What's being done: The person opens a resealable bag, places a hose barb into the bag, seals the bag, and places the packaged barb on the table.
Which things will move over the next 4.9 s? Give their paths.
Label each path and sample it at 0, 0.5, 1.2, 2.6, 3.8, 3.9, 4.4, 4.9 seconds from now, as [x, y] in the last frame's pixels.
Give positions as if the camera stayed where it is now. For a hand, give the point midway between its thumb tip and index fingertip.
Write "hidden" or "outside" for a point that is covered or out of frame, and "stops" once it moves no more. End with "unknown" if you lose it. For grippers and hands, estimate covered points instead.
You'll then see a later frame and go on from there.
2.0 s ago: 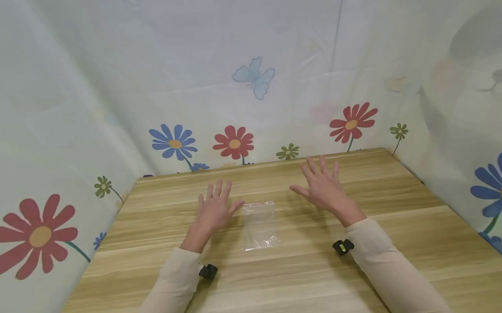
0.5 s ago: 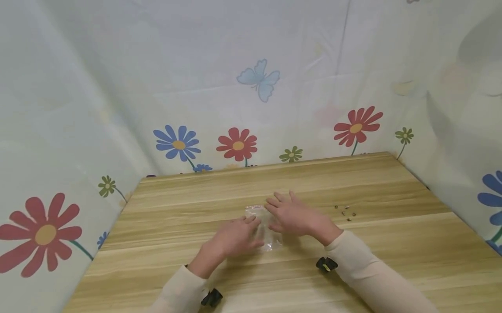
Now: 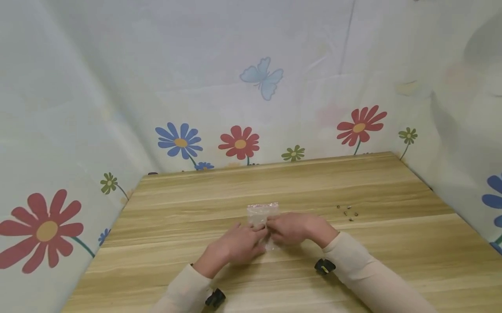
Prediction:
clear resealable plastic bag: [264, 223] [266, 224] [261, 224] [266, 222] [271, 225] [271, 226] [269, 228] [275, 226]
left hand: [262, 235] [257, 235] [263, 240] [252, 228] [251, 226] [251, 225] [256, 211] [254, 211]
right hand: [262, 228] [269, 236] [264, 218] [281, 233] [283, 240] [282, 237] [274, 216] [283, 204]

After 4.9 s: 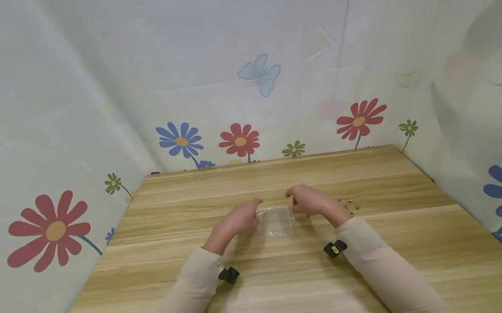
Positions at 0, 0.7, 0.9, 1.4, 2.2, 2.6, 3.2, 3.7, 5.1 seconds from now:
clear resealable plastic bag: [275, 222] [276, 221] [276, 221] [274, 220] [271, 220] [267, 223] stops
left hand: [254, 208] [256, 214] [257, 216] [257, 217] [259, 209] [258, 207] [258, 205] [257, 207] [265, 213]
right hand: [284, 200] [284, 207] [282, 207] [278, 204] [271, 201] [266, 196] [267, 197] [265, 195] [265, 207]

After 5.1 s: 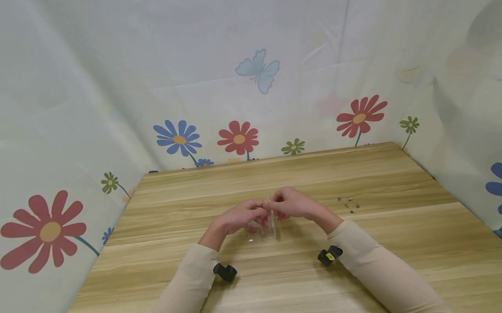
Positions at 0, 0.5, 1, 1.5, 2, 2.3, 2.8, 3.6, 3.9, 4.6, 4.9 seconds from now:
left hand: [265, 212] [266, 212] [262, 213] [260, 212] [258, 210] [257, 210] [259, 208] [271, 208] [274, 210] stops
right hand: [264, 206] [268, 210] [267, 211] [270, 209] [274, 205] [276, 201] [267, 203] [269, 205] [270, 206] [275, 206] [276, 204]

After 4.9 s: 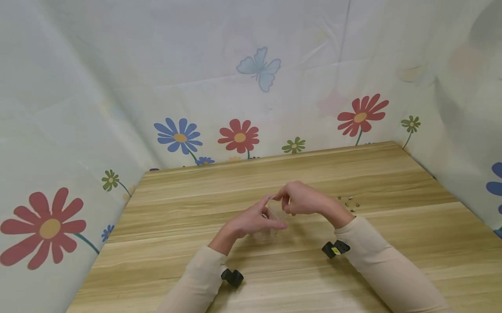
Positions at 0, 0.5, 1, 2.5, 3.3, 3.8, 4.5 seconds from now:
small metal hose barb: [340, 197] [340, 197] [340, 197] [340, 197] [339, 197] [339, 196] [309, 192]
right hand: [276, 202] [273, 198] [275, 198] [332, 188] [332, 196] [331, 193] [303, 191]

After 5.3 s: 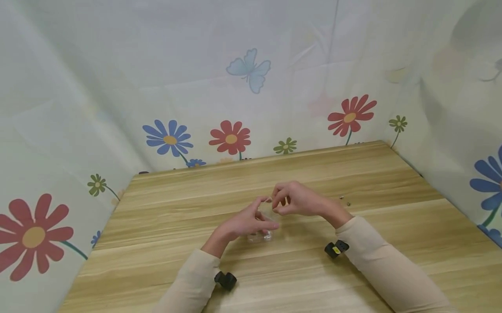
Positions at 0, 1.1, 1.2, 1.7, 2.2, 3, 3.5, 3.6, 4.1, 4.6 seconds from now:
small metal hose barb: [342, 197] [342, 197] [342, 197] [342, 197] [342, 197] [342, 196] [332, 189] [328, 188] [298, 196] [276, 205]
right hand: [269, 208] [270, 206] [275, 202] [310, 184] [332, 188] [336, 196] [325, 188] [321, 188] [293, 196] [272, 205]

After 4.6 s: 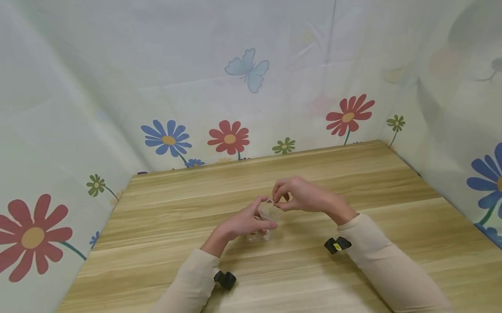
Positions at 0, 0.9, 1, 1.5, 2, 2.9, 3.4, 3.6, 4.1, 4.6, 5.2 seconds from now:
small metal hose barb: [336, 203] [336, 203] [336, 203] [336, 203] [336, 203] [336, 203] [337, 203] [336, 203] [317, 198] [286, 202] [274, 206]
right hand: [271, 205] [267, 208] [267, 207] [271, 205] [305, 193] [325, 197] [331, 201] [332, 201] [312, 199] [282, 202] [270, 207]

